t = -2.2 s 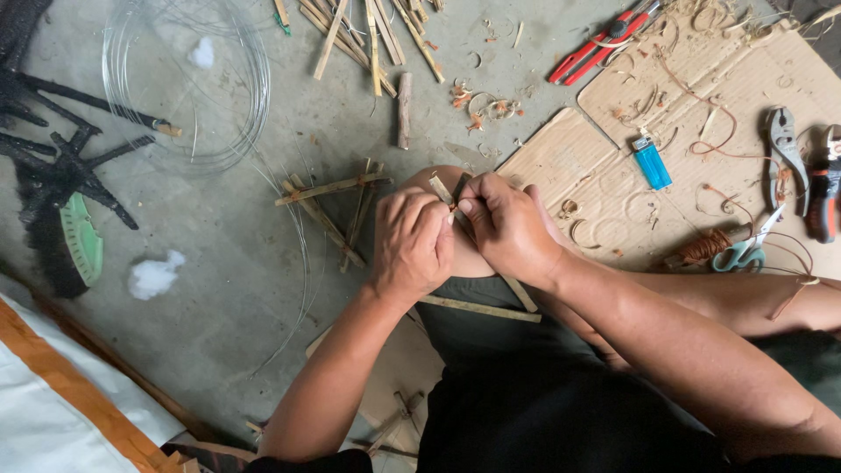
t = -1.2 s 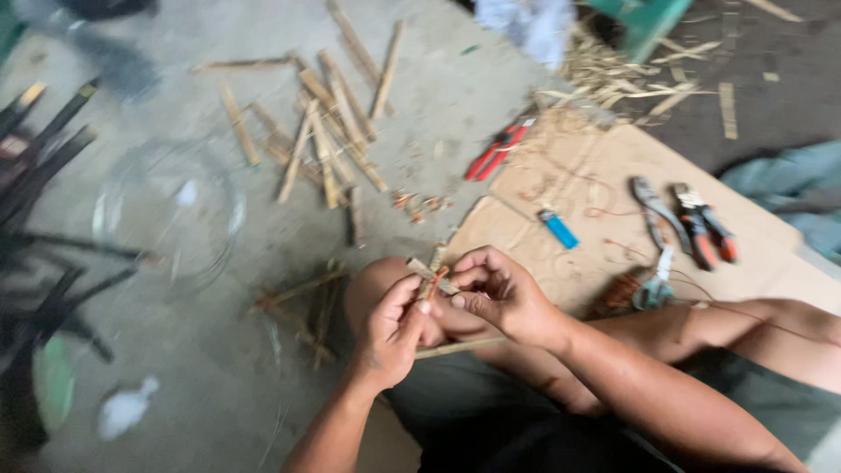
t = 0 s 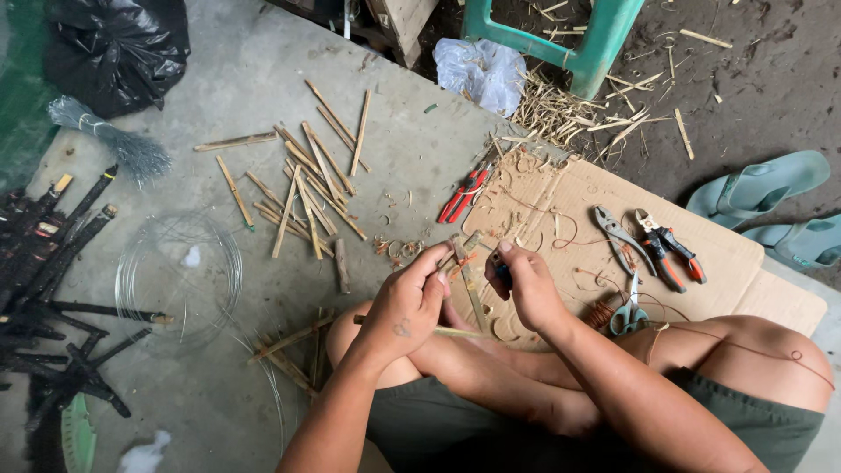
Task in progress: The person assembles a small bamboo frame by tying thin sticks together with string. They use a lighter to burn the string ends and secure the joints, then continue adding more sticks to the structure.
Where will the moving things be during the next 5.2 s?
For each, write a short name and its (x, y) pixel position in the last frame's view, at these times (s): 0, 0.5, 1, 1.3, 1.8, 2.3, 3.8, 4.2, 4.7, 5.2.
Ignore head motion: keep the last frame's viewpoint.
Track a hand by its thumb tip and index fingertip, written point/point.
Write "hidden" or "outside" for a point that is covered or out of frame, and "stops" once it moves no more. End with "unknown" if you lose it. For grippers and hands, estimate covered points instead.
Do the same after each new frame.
triangular bamboo stick frame: (447, 302) (452, 301) (453, 299) (453, 299) (465, 308) (447, 261) (449, 258) (450, 260) (451, 257) (480, 275)
blue lighter: (501, 272) (493, 275) (493, 275) (493, 276) (528, 270) (485, 286) (469, 270) (471, 271) (501, 277) (583, 253)
left hand: (439, 275)/(449, 246) (446, 277)/(456, 242) (448, 277)/(458, 240) (450, 276)/(458, 240) (447, 289)/(455, 265) (437, 269)/(440, 248) (445, 270)/(446, 243) (444, 272)/(446, 243) (442, 274)/(443, 244) (463, 295)/(469, 271)
right hand: (507, 244)/(492, 278) (505, 254)/(487, 275) (505, 252)/(488, 274) (502, 252)/(487, 276) (560, 254)/(519, 256) (495, 265)/(475, 292) (482, 249)/(467, 273) (484, 249)/(465, 275) (531, 252)/(487, 275) (614, 232)/(576, 245)

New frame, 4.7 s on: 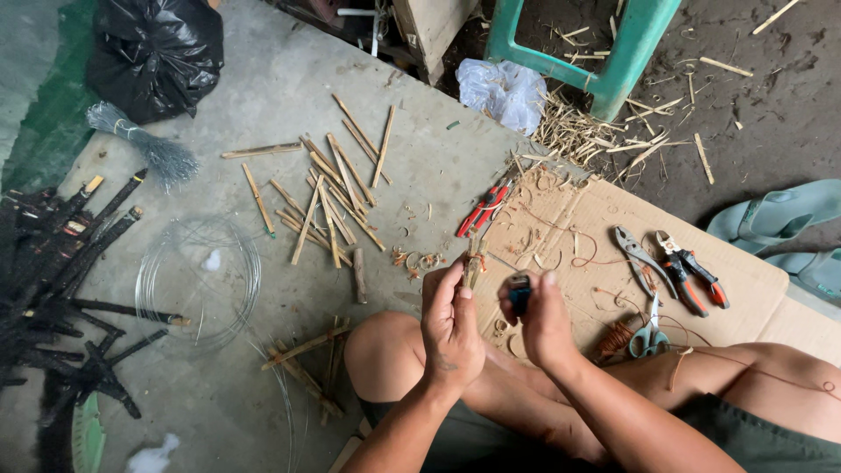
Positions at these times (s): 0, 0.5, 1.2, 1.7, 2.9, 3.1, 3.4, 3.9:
triangular bamboo stick frame: (473, 272) (502, 291) (479, 255) (492, 210) (496, 234) (495, 236) (494, 240) (491, 233)
blue lighter: (519, 297) (601, 278) hidden hidden hidden hidden hidden (551, 291)
left hand: (463, 289)/(465, 260) (484, 310)/(491, 286) (435, 241)/(436, 226) (414, 222)/(406, 205) (494, 280)/(494, 259) (492, 281)/(496, 273) (495, 284)/(496, 277) (495, 278)/(501, 269)
right hand: (551, 273)/(506, 294) (633, 257)/(594, 270) (585, 245)/(552, 240) (532, 255)/(518, 247) (521, 273)/(516, 275) (520, 275)/(515, 276) (508, 282)/(506, 285) (505, 297)/(504, 279)

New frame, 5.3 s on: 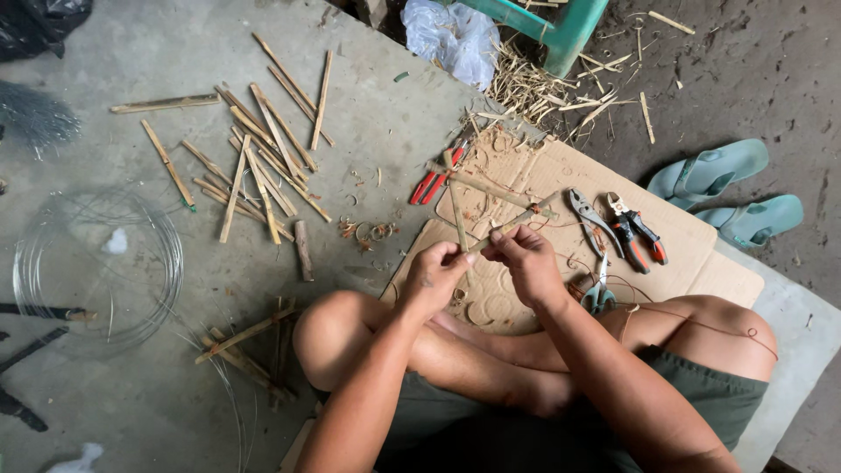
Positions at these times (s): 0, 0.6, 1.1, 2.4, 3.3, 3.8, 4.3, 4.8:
triangular bamboo stick frame: (486, 213) (482, 203) (473, 199) (478, 271) (485, 235) (479, 208) (437, 236) (431, 239)
left hand: (471, 256)/(466, 259) (438, 233)/(439, 226) (440, 235)/(430, 215) (493, 227)/(486, 225) (454, 249)/(456, 238) (475, 241)/(454, 215) (494, 237)/(494, 238) (478, 226)/(477, 227)
right hand: (499, 235)/(499, 242) (485, 229)/(485, 236) (478, 230)/(465, 234) (501, 241)/(491, 224) (557, 208)/(547, 214) (536, 202)/(532, 210) (510, 219)/(505, 230) (566, 195)/(543, 200)

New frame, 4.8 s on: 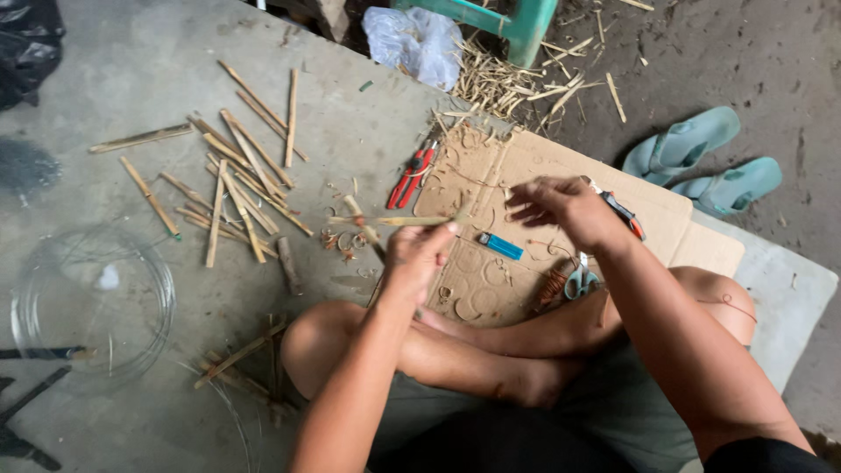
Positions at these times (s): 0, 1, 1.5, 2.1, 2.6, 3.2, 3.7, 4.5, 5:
triangular bamboo stick frame: (407, 243) (386, 236) (398, 247) (416, 248) (419, 249) (417, 251) (419, 250) (399, 232) (427, 256)
short piece of orange string: (497, 187) (458, 179) (421, 239) (434, 245) (435, 248) (440, 250) (445, 247) (455, 237) (478, 249)
left hand: (452, 225)/(452, 226) (431, 220)/(431, 222) (446, 233)/(446, 223) (462, 247)/(464, 240) (466, 252)/(467, 250) (465, 252)/(468, 252) (467, 254)/(469, 251) (453, 224)/(455, 224) (479, 270)/(481, 263)
right hand: (536, 185)/(515, 192) (492, 193)/(489, 185) (461, 249)/(457, 242) (470, 245)/(465, 237) (472, 244)/(463, 242) (470, 247)/(467, 242) (472, 251)/(469, 244) (473, 248)/(470, 250) (492, 224)/(487, 222)

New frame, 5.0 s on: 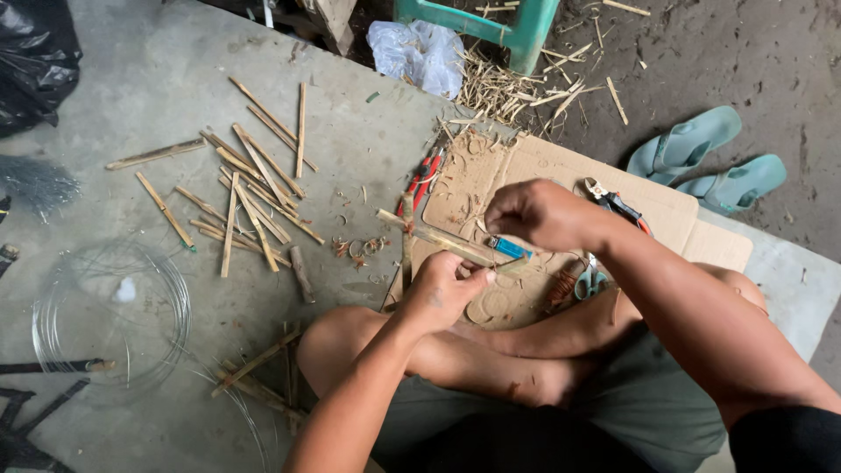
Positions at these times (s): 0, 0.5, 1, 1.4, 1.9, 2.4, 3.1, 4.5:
triangular bamboo stick frame: (436, 260) (387, 206) (417, 228) (419, 246) (418, 236) (419, 251) (440, 267) (446, 291)
short piece of orange string: (491, 252) (463, 212) (488, 233) (489, 254) (481, 245) (474, 273) (476, 292) (494, 318)
left hand: (489, 274)/(490, 267) (448, 200)/(446, 204) (471, 234)/(469, 228) (485, 263)/(484, 250) (467, 249)/(456, 247) (469, 278)/(463, 271) (474, 306)/(463, 299) (493, 328)/(495, 316)
right hand: (501, 228)/(496, 226) (482, 228)/(479, 238) (513, 250)/(502, 239) (486, 249)/(486, 253) (505, 257)/(499, 251) (497, 281)/(502, 282) (492, 290)/(465, 286) (474, 288)/(475, 280)

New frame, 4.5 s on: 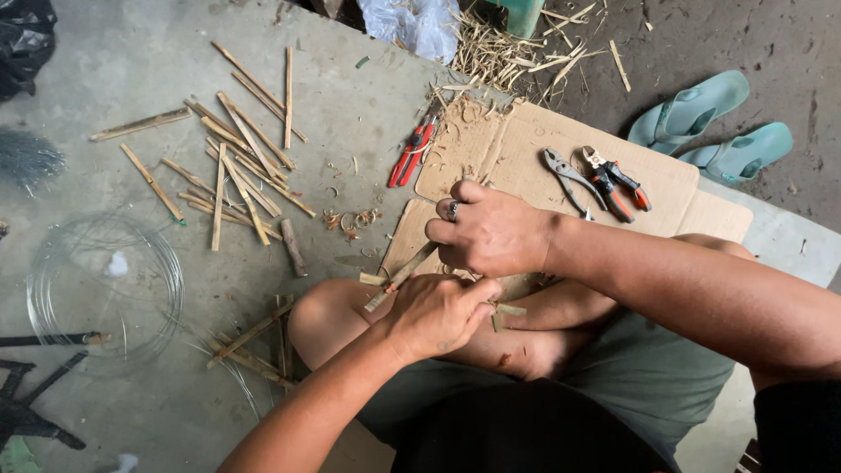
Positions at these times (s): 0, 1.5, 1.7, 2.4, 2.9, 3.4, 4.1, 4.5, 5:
triangular bamboo stick frame: (440, 269) (415, 232) (409, 229) (429, 239) (449, 251) (426, 236) (408, 238) (401, 245) (430, 262)
short piece of orange string: (489, 297) (469, 261) (469, 254) (476, 273) (496, 290) (482, 267) (461, 252) (467, 260) (470, 281)
left hand: (488, 308)/(490, 296) (459, 268)/(461, 258) (455, 260)/(455, 249) (464, 280)/(464, 281) (477, 298)/(497, 286) (470, 274)/(472, 265) (454, 259)/(454, 248) (450, 263)/(449, 259) (473, 286)/(466, 286)
right hand: (469, 266)/(471, 258) (499, 252)/(491, 260) (507, 250)/(500, 256) (509, 279)/(491, 258) (478, 255)/(478, 246) (514, 219)/(484, 195) (488, 256)/(489, 265) (502, 270)/(498, 264) (500, 299)/(470, 283)

